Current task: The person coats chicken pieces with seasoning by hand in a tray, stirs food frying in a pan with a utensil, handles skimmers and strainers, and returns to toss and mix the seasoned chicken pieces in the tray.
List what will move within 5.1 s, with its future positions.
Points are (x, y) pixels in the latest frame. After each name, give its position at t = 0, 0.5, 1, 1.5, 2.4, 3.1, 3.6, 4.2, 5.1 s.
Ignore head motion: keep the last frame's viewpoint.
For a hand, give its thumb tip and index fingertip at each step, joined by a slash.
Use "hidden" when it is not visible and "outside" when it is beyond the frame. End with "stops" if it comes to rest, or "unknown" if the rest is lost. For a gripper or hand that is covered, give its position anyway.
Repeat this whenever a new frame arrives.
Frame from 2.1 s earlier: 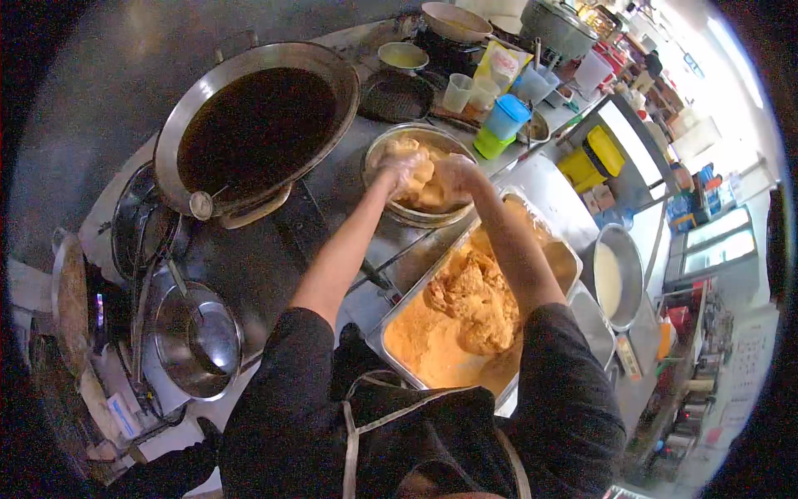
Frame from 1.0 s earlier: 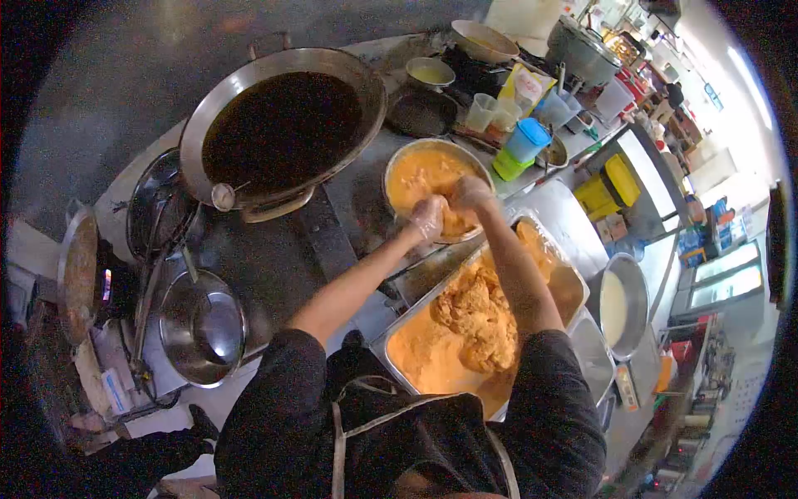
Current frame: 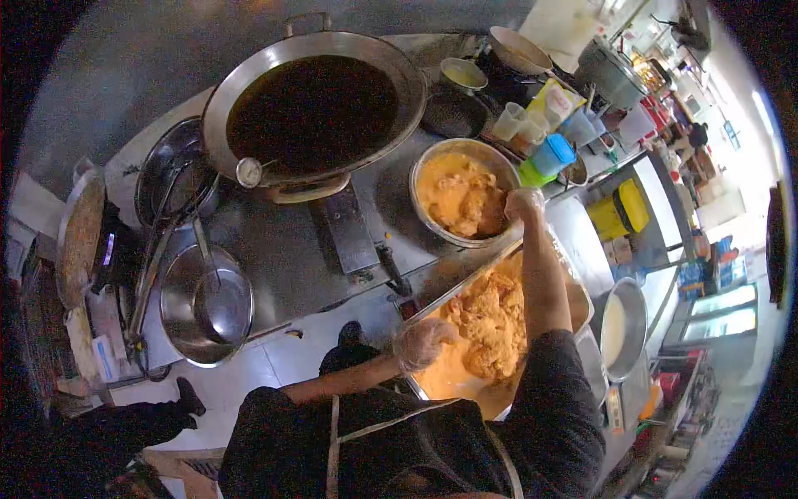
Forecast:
round metal mesh colander: (468, 190) (500, 171) (501, 164) (564, 241) (566, 328) (472, 190) stops
batch of battered chicken pieces: (469, 200) (491, 182) (490, 176) (552, 236) (479, 349) stops
left hand: (438, 343)/(452, 336) (438, 344)/(449, 339) (434, 343)/(446, 334) (437, 333)/(443, 324) (518, 292)/(523, 268) (450, 262)/(447, 237) (459, 323)/(462, 306) (454, 322)/(457, 305) (445, 321)/(451, 305)
right hand: (511, 202)/(516, 204) (547, 184)/(552, 181) (553, 176)/(557, 177) (625, 279)/(621, 275) (602, 390)/(607, 385) (520, 220)/(516, 230) (535, 283)/(538, 274) (545, 293)/(541, 288) (505, 321)/(507, 321)

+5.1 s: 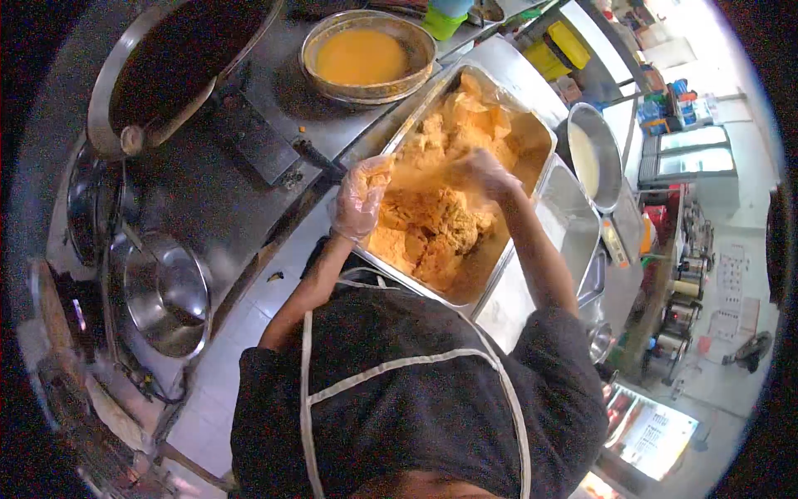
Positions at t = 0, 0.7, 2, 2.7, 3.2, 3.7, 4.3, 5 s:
long-handled metal spatula: hidden hidden (102, 255) (102, 255) (103, 259) (95, 309) hidden hidden
left hand: (382, 182)/(382, 163) (422, 205)/(422, 187) (455, 305)/(460, 290) (253, 468)/(243, 464) (178, 442)/(175, 437) (147, 404)/(151, 402) (155, 429)/(159, 423) (256, 449)/(258, 447)
right hand: (456, 164)/(458, 164) (435, 250)/(444, 223) (466, 233)/(447, 234) (191, 418)/(184, 405) (95, 322)/(102, 317) (94, 390)/(87, 372) unknown

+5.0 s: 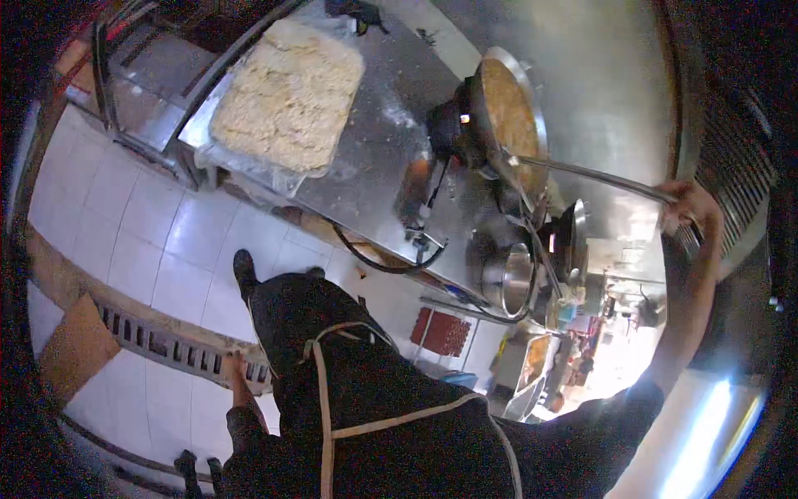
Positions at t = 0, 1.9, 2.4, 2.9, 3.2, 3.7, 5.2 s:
long-handled metal spatula: (592, 176) hidden (545, 186) (544, 176) (581, 187) (598, 175) hidden

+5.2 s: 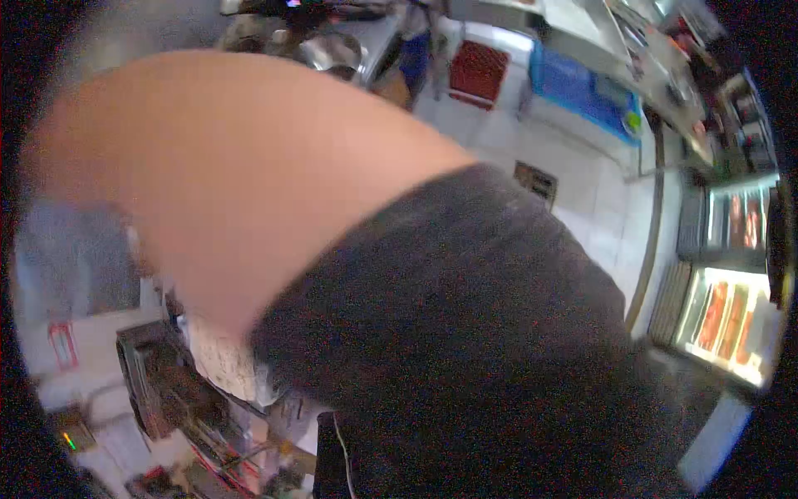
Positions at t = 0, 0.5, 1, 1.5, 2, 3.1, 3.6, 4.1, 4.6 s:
long-handled metal spatula: hidden (146, 67) (199, 100) (216, 93) (200, 63) (209, 89) (207, 84) (205, 91) (230, 104)
mesh skimmer with thick tubular handle: (234, 82) (234, 82) (234, 82) (234, 82) (234, 82) (227, 79) (212, 86) (168, 82) (173, 58)
fine mesh skimmer with flat handle: hidden (248, 72) (248, 72) (248, 72) (230, 67) (221, 39) (224, 24) stops
left hand: (328, 307)/(332, 309) (373, 336)/(373, 333) (299, 239)/(306, 245) (222, 108)/(230, 102) (213, 78)/(217, 80) (227, 91)/(230, 88) (227, 93)/(229, 90) (248, 105)/(253, 110) (264, 121)/(270, 119)
right hand: (176, 123)/(175, 120) (163, 38)/(165, 42) (203, 115)/(204, 113) (260, 9)/(259, 9) (295, 36)/(287, 35) (238, 66)/(242, 68) (220, 43)/(222, 45) (210, 28)/(207, 32) (212, 15)/(211, 17)

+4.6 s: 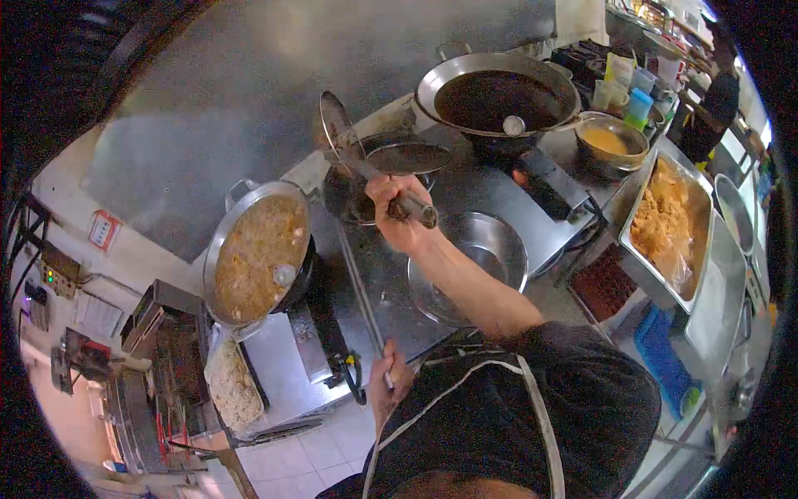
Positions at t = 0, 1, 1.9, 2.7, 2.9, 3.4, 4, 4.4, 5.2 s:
long-handled metal spatula: (365, 306) hidden hidden hidden (406, 209) stops
mesh skimmer with thick tubular handle: (339, 131) (335, 164) (346, 154) (343, 144) (334, 139) (344, 140) (345, 133) (347, 134) (330, 126)
fine mesh skimmer with flat handle: (409, 158) (409, 158) (369, 142) (363, 141) (398, 117) (490, 19) (514, 86) (484, 91) (450, 73)
left hand: (386, 360)/(393, 353) (371, 219)/(388, 225) (384, 234)/(381, 243) (383, 238)/(378, 241) (378, 238)/(372, 241) (374, 233)/(368, 236) (378, 233)/(373, 236) (370, 243)/(369, 243) (350, 257)/(350, 255)
right hand: (397, 179)/(395, 182) (390, 245)/(387, 235) (409, 251)/(406, 248) (410, 243)/(407, 247) (424, 228)/(420, 234) (564, 108)/(554, 85) (567, 107)/(567, 109) (534, 107)/(536, 109) (497, 143)/(494, 136)

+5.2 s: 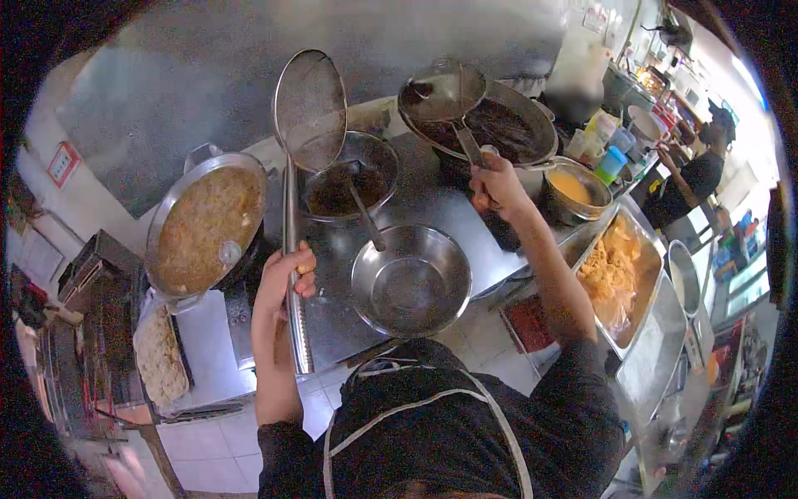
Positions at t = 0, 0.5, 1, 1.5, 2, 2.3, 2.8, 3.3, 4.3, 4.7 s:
mesh skimmer with thick tubular handle: (311, 111) (265, 116) (294, 100) (320, 102) (325, 113) (316, 111) (320, 107) (301, 115) (275, 117) (293, 106)
fine mesh skimmer with flat handle: (445, 91) (337, 131) (350, 123) (547, 95) (489, 125) (475, 120) (475, 115) (484, 107) (326, 141) (428, 62)
left hand: (305, 251)/(306, 248) (297, 228)/(292, 231) (317, 221)/(311, 223) (324, 222)/(321, 222) (322, 236)/(320, 236) (311, 241)/(310, 241) (312, 241)/(312, 241) (309, 242)/(308, 244) (325, 224)/(319, 226) (316, 224)/(313, 227)
right hand: (472, 170)/(471, 163) (429, 232)/(416, 207) (445, 230)/(437, 206) (579, 164)/(576, 155) (541, 137)/(548, 140) (522, 146)/(529, 146) (526, 150)/(532, 153) (527, 154)/(529, 154) (417, 252)/(408, 225) (514, 202)/(515, 202)

